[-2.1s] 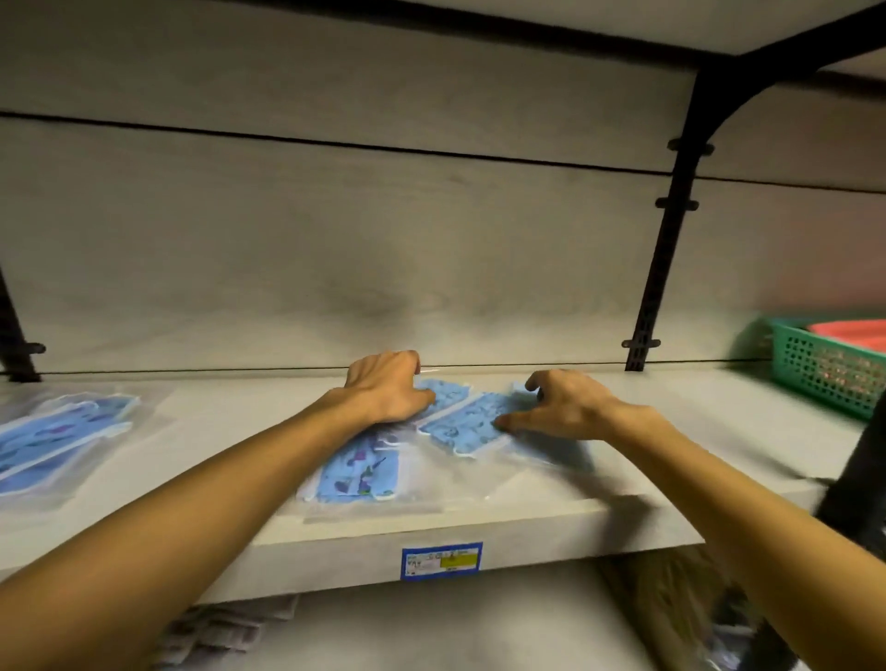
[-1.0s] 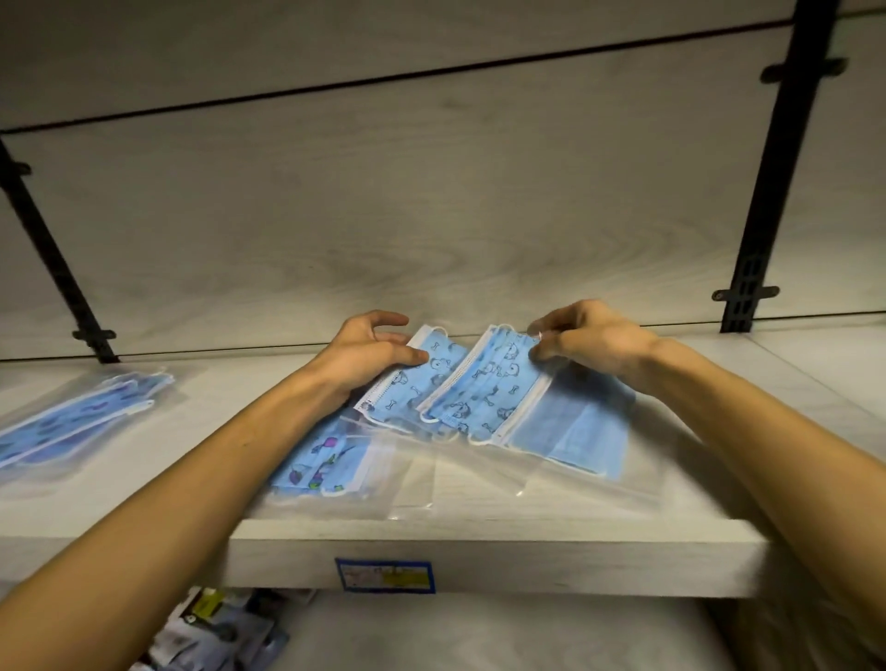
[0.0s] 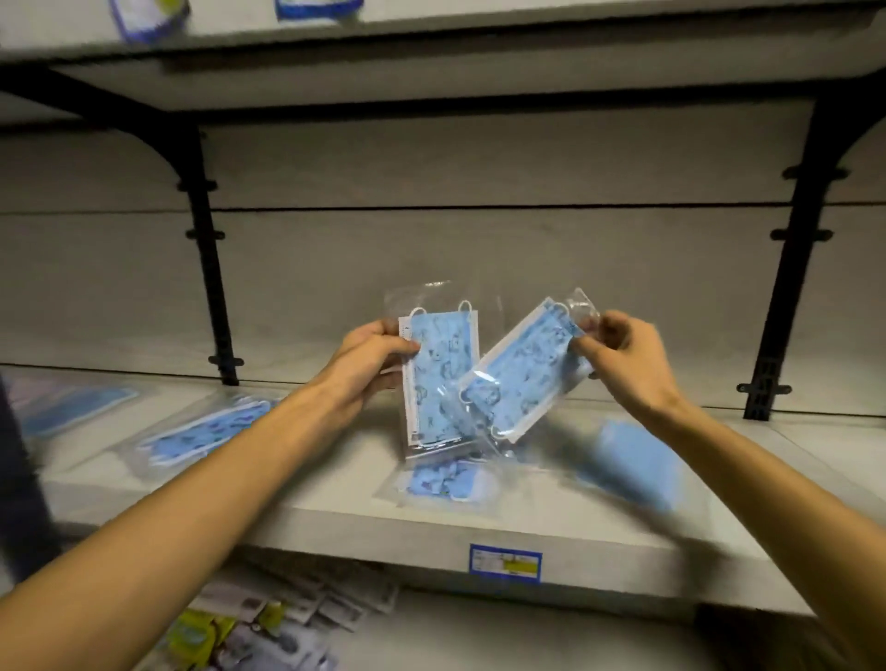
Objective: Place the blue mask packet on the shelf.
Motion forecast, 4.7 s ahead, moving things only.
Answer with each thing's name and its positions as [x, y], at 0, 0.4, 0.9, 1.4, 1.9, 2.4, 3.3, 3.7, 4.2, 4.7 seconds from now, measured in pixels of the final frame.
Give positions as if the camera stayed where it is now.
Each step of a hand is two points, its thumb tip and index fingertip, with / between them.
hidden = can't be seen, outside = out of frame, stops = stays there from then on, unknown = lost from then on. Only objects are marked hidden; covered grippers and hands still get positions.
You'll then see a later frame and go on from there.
blue bear-print mask packet: [440, 376] [167, 420] outside outside outside [38, 399] hidden hidden hidden hidden
blue bear-print mask packet: [523, 374] [290, 415] outside outside outside [67, 402] [45, 411] stops
left hand: [413, 352]/[422, 334] [117, 391]/[123, 380] outside outside outside [47, 373]/[41, 366] outside outside [174, 545]/[210, 511] [413, 453]/[410, 439]
right hand: [579, 345]/[575, 343] [355, 376]/[344, 365] outside outside outside [86, 368]/[102, 353] outside/[46, 394] outside [248, 622]/[299, 540] [496, 481]/[516, 440]

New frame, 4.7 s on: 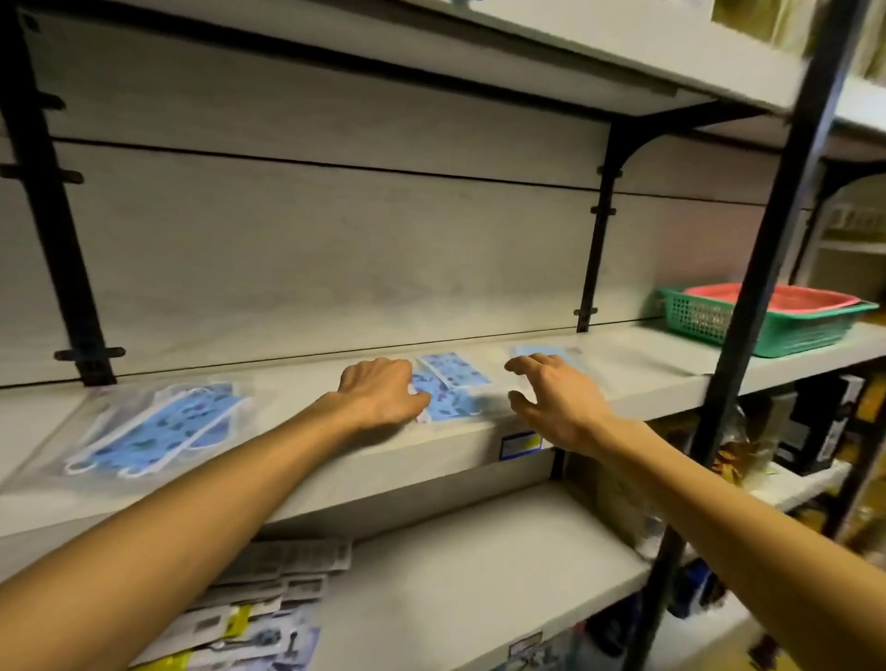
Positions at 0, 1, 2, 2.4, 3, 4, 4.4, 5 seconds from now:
blue mask packet with colorful print: [432, 387] [420, 385] [409, 357] [374, 328] [91, 431] outside outside [136, 589]
blue mask packet with colorful print: [455, 371] [454, 370] [459, 356] [446, 312] [242, 381] outside outside [270, 597]
left hand: [423, 392]/[404, 384] [422, 361]/[409, 351] [405, 348]/[399, 331] [362, 327]/[351, 313] [64, 426]/[59, 390] outside outside [137, 541]/[159, 511]
right hand: [511, 389]/[509, 360] [460, 364]/[474, 357] [480, 340]/[469, 324] [465, 300]/[469, 279] [287, 333]/[261, 299] outside outside [354, 504]/[338, 486]

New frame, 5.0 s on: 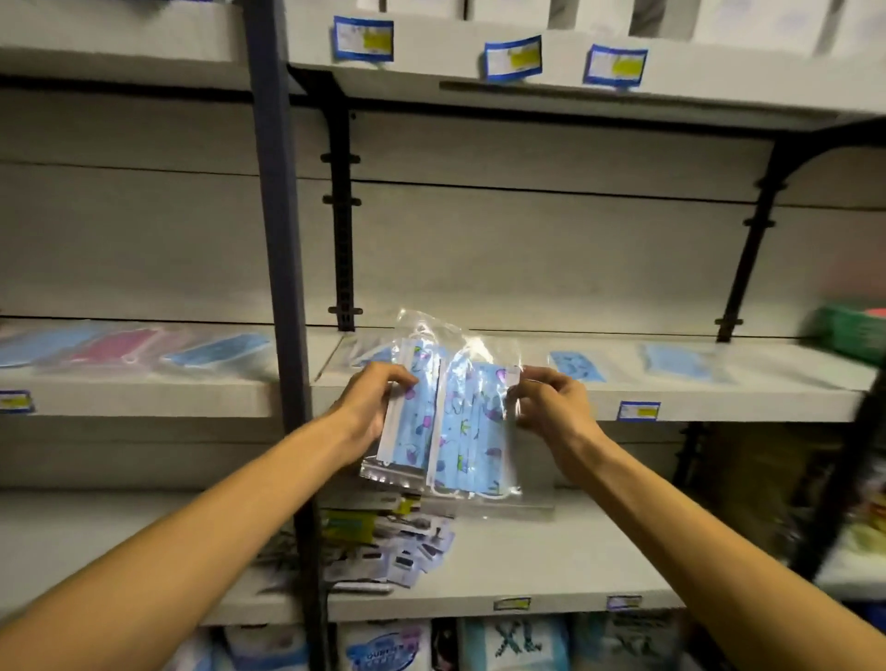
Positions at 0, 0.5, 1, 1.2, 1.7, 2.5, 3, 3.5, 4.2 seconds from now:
blue mask packet with colorful print: [411, 408] [514, 362] [538, 352] [539, 358] [538, 372] hidden hidden hidden hidden
blue mask packet with colorful print: [473, 426] [572, 374] [633, 327] [598, 344] [583, 358] [534, 354] stops
plain blue mask packet: hidden hidden hidden hidden hidden hidden hidden [663, 364] [644, 348]
plain blue mask packet: [678, 362] [678, 362] [678, 362] [678, 362] [678, 362] [678, 362] [678, 362] [700, 358] [711, 346]
left hand: [412, 386]/[420, 377] [506, 348]/[510, 345] [521, 336]/[518, 338] [538, 339]/[532, 343] [564, 344]/[542, 339] [577, 328]/[558, 329] [658, 343]/[638, 338] [657, 343]/[652, 337] [632, 329]/[633, 319]
right hand: [516, 399]/[509, 384] [597, 351]/[587, 346] [648, 328]/[635, 325] [614, 327]/[606, 333] [591, 362]/[607, 341] [619, 331]/[621, 325] [684, 348]/[713, 355] [686, 353]/[685, 341] [704, 341]/[709, 344]

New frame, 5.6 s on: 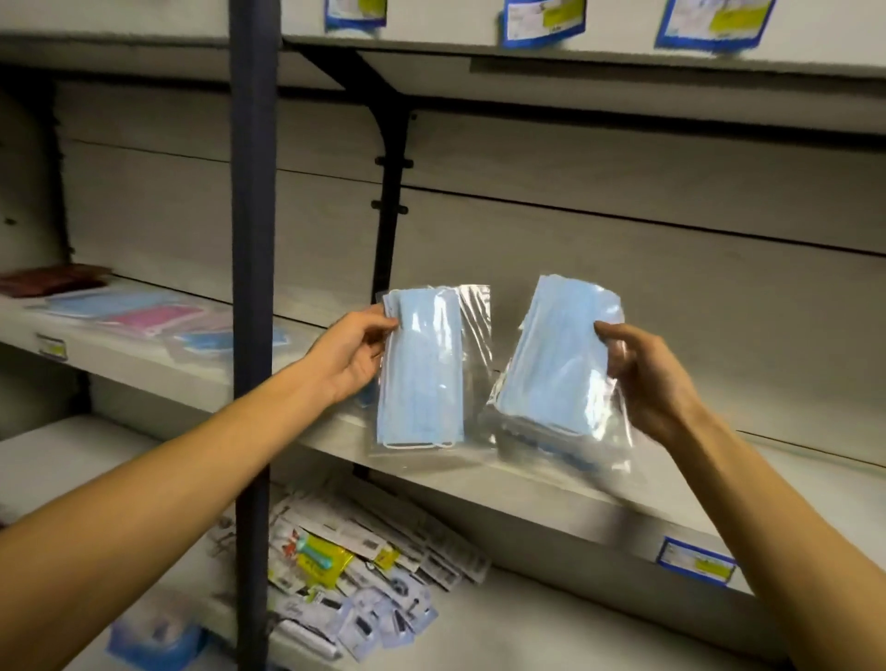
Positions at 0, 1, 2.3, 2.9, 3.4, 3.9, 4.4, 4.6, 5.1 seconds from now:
plain blue mask packet: [422, 368] [434, 409] [5, 374] [68, 307] [92, 299] [92, 299] [92, 299] [92, 299] hidden
plain blue mask packet: [563, 360] [545, 400] [19, 351] [96, 271] [106, 292] [84, 292] [84, 292] [84, 292] hidden
left hand: [401, 326]/[411, 310] [437, 356]/[440, 350] [4, 311]/[15, 306] [57, 267]/[65, 262] [122, 258]/[129, 273] [111, 289]/[137, 277] [154, 356]/[191, 346] [197, 405]/[215, 399] [381, 458]/[399, 443]
right hand: [594, 330]/[572, 333] [567, 369]/[552, 380] [89, 316]/[98, 313] [140, 260]/[140, 264] [145, 285]/[186, 284] [147, 302]/[193, 294] [178, 395]/[197, 389] [272, 439]/[288, 426] [458, 487]/[486, 465]

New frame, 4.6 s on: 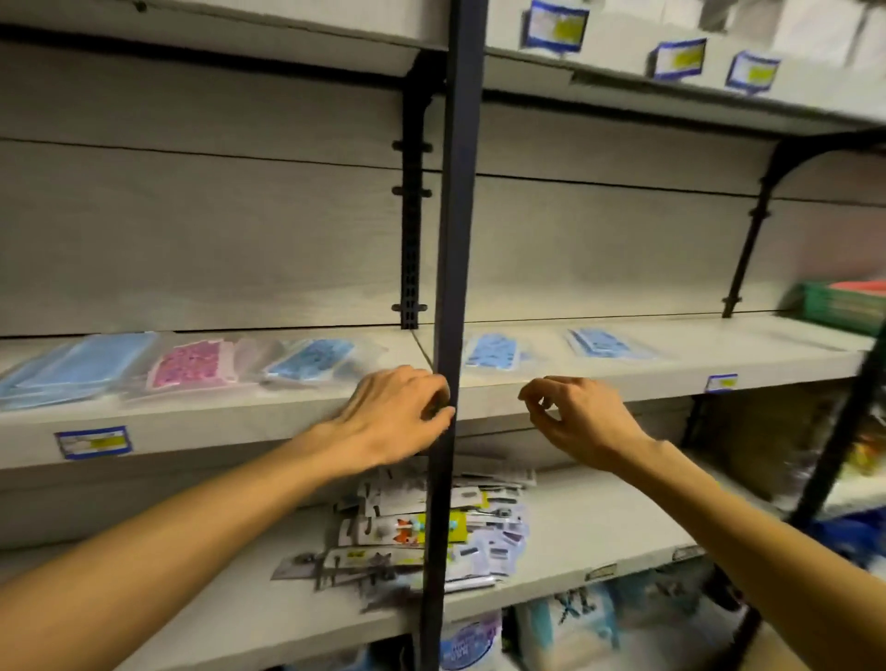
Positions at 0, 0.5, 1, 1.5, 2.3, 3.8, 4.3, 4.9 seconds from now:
blue mask packet with colorful print: [599, 342] [599, 342] [599, 342] [601, 335] [518, 327] [522, 335] [536, 339] [571, 336]
blue mask packet with colorful print: hidden hidden hidden [595, 355] [518, 350] [519, 357] [514, 353] [553, 349]
blue mask packet with colorful print: [493, 351] [493, 351] [493, 351] [493, 351] [493, 351] [493, 351] [518, 362] [567, 358]
blue mask packet with colorful print: hidden hidden hidden hidden hidden [535, 372] [547, 367] [602, 357]
left hand: [455, 406]/[444, 400] [592, 390]/[579, 379] [604, 339]/[577, 336] [586, 341]/[575, 332] [469, 310]/[437, 327] [498, 319]/[496, 331] [506, 334]/[498, 337] [548, 329]/[536, 335]
right hand: [528, 407]/[519, 396] [640, 388]/[637, 371] [642, 339]/[659, 344] [623, 335]/[627, 342] [538, 325]/[546, 336] [560, 327]/[557, 331] [560, 328]/[563, 327] [593, 330]/[590, 319]

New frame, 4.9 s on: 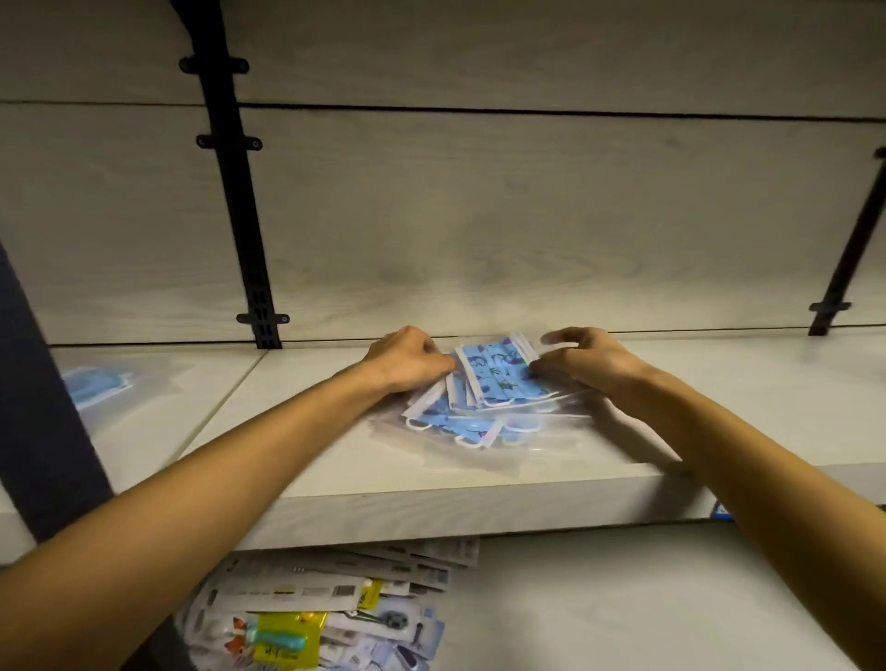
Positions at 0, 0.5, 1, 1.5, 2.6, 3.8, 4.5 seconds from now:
blue mask packet with colorful print: [501, 372] [571, 358] [556, 335] [494, 326] [509, 344] hidden hidden
blue mask packet with colorful print: [464, 393] [529, 378] [552, 378] [575, 377] [565, 340] [498, 335] [509, 331]
blue mask packet with colorful print: [457, 422] [530, 397] [538, 411] [538, 411] [538, 411] [634, 350] [682, 316]
blue mask packet with colorful print: [518, 426] [608, 405] [654, 383] stops
left hand: [453, 361]/[442, 369] [527, 324]/[509, 313] [538, 314]/[527, 314] [492, 308]/[490, 320] [528, 303]/[523, 318] [484, 307]/[484, 314] [491, 303]/[494, 317]
right hand: [530, 367]/[538, 344] [599, 341]/[596, 336] [596, 317]/[577, 292] [581, 357]/[618, 375] [603, 320]/[603, 299] [629, 325]/[620, 311] [679, 284]/[682, 284]

